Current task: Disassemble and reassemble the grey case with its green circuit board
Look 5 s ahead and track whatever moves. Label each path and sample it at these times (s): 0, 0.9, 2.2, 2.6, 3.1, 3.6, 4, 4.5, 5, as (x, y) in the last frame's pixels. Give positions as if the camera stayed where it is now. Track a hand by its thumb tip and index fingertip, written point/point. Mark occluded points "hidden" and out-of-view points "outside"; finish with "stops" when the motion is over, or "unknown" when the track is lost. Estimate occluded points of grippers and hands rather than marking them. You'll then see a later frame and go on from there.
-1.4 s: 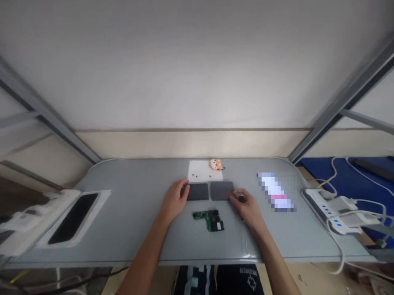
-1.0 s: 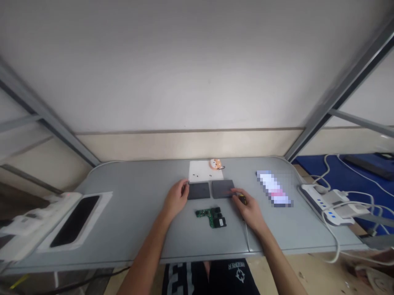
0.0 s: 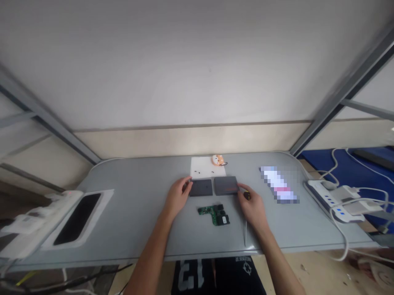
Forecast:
black and yellow screwdriver: (247, 197) (250, 199) hidden (240, 210) (250, 209) (258, 211) (268, 208) (264, 195) (233, 192)
left hand: (191, 183)/(192, 179) (179, 157)/(183, 153) (192, 196)/(195, 182) stops
right hand: (239, 191)/(237, 186) (242, 191)/(244, 195) (225, 220)/(221, 201) (228, 217)/(225, 198) (243, 207)/(240, 191) (260, 192)/(256, 203) (277, 191)/(263, 195) (278, 194)/(266, 192) (228, 198)/(226, 194)

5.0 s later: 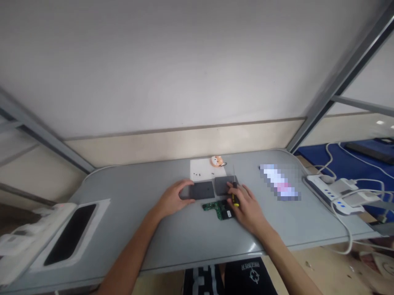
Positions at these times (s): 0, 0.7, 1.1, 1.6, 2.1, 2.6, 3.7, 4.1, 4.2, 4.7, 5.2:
grey case cover: (225, 185) (230, 183) (233, 185) (233, 183) (230, 183) (230, 176) stops
green circuit board: (220, 209) (220, 209) (220, 209) (220, 209) (220, 209) (220, 209) (206, 186) (206, 187) (206, 187) (207, 189) (211, 191)
black and yellow screwdriver: (235, 192) (240, 190) (241, 190) (241, 190) (242, 189) (241, 191) (212, 172) (212, 174) (211, 174) (218, 170) (231, 169)
left hand: (193, 199)/(194, 184) (195, 200)/(195, 184) (196, 190)/(196, 175) (193, 180)/(192, 181) (197, 185)/(190, 191) (196, 185)/(189, 192) (191, 187)/(191, 189) (191, 187)/(191, 189) (191, 187)/(191, 189) (190, 184)/(192, 186) (212, 200)/(216, 183)
right hand: (230, 198)/(228, 194) (234, 196)/(232, 191) (236, 196)/(233, 190) (236, 197)/(234, 191) (242, 202)/(234, 191) (242, 204)/(232, 192) (210, 196)/(212, 188) (209, 197)/(212, 189) (209, 197)/(212, 189) (215, 190)/(213, 179) (234, 165)/(228, 169)

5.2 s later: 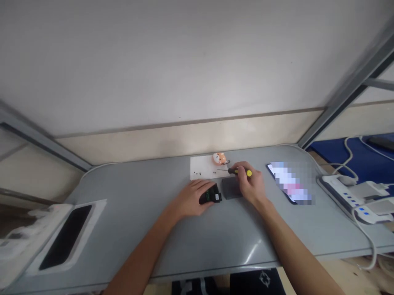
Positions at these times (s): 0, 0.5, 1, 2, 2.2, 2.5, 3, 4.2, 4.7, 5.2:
black and yellow screwdriver: (235, 171) (230, 173) (238, 172) (239, 178) (237, 179) stops
left hand: (213, 203)/(218, 185) (212, 202)/(217, 185) (214, 202)/(217, 186) (212, 194)/(213, 186) (212, 191)/(212, 188) stops
right hand: (238, 167)/(232, 170) (230, 170)/(227, 172) (245, 164)/(237, 171) (246, 167)/(237, 178) (243, 168)/(235, 180) (241, 170)/(234, 182) (241, 169)/(234, 181) (241, 169)/(234, 180) (241, 169)/(234, 181) (234, 173)/(230, 184)

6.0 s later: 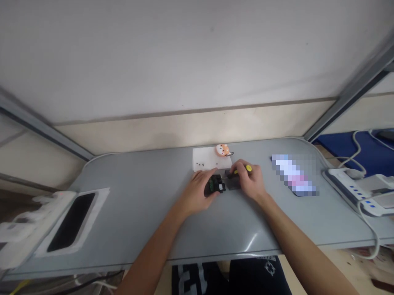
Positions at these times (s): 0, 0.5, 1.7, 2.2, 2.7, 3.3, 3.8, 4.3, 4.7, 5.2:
black and yellow screwdriver: (235, 172) (236, 172) (235, 173) (228, 167) (227, 162) (228, 162) (229, 164) (233, 162) (231, 161) (230, 163)
left hand: (216, 192)/(219, 170) (215, 191)/(219, 172) (215, 192)/(219, 175) (215, 192)/(220, 175) (216, 192)/(217, 185) stops
right hand: (237, 164)/(233, 176) (239, 164)/(234, 175) (236, 165)/(232, 176) (223, 161)/(226, 172) (220, 157)/(215, 144) (233, 147)/(225, 156) (233, 148)/(228, 156) (235, 148)/(234, 156) (237, 146)/(231, 152) (234, 150)/(231, 153)

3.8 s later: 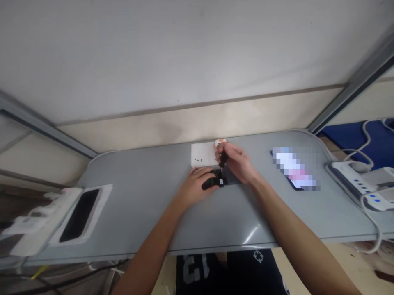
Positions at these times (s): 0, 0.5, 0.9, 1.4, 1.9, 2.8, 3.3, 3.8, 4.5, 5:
black and yellow screwdriver: (223, 160) (228, 158) (226, 156) (224, 158) (228, 157) (236, 153) (238, 152) (239, 154) (236, 149) (228, 153)
left hand: (217, 186)/(218, 178) (217, 185)/(217, 178) (217, 185)/(217, 178) (216, 185)/(216, 179) (216, 185)/(217, 179) (216, 186)/(217, 179) (216, 187)/(218, 180) (216, 187)/(219, 180) (205, 174)/(210, 172) (204, 172)/(204, 170)
right hand: (227, 143)/(223, 151) (229, 144)/(229, 151) (232, 141)/(226, 147) (228, 145)/(226, 149) (227, 145)/(229, 150) (238, 137)/(237, 148) (244, 135)/(242, 145) (250, 132)/(239, 145) (237, 138)/(242, 142) (229, 141)/(233, 145)

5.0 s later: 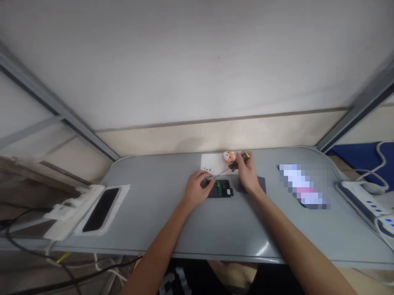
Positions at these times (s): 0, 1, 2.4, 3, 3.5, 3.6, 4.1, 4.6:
black and yellow screwdriver: (236, 163) (236, 164) (224, 165) (228, 163) (228, 162) (228, 162) (226, 164) (224, 164)
right hand: (238, 152)/(241, 156) (236, 152)/(241, 156) (222, 166)/(226, 155) (227, 161)/(231, 152) (227, 162)/(232, 153) (227, 163)/(231, 154) (222, 166)/(226, 155) (219, 167)/(222, 157)

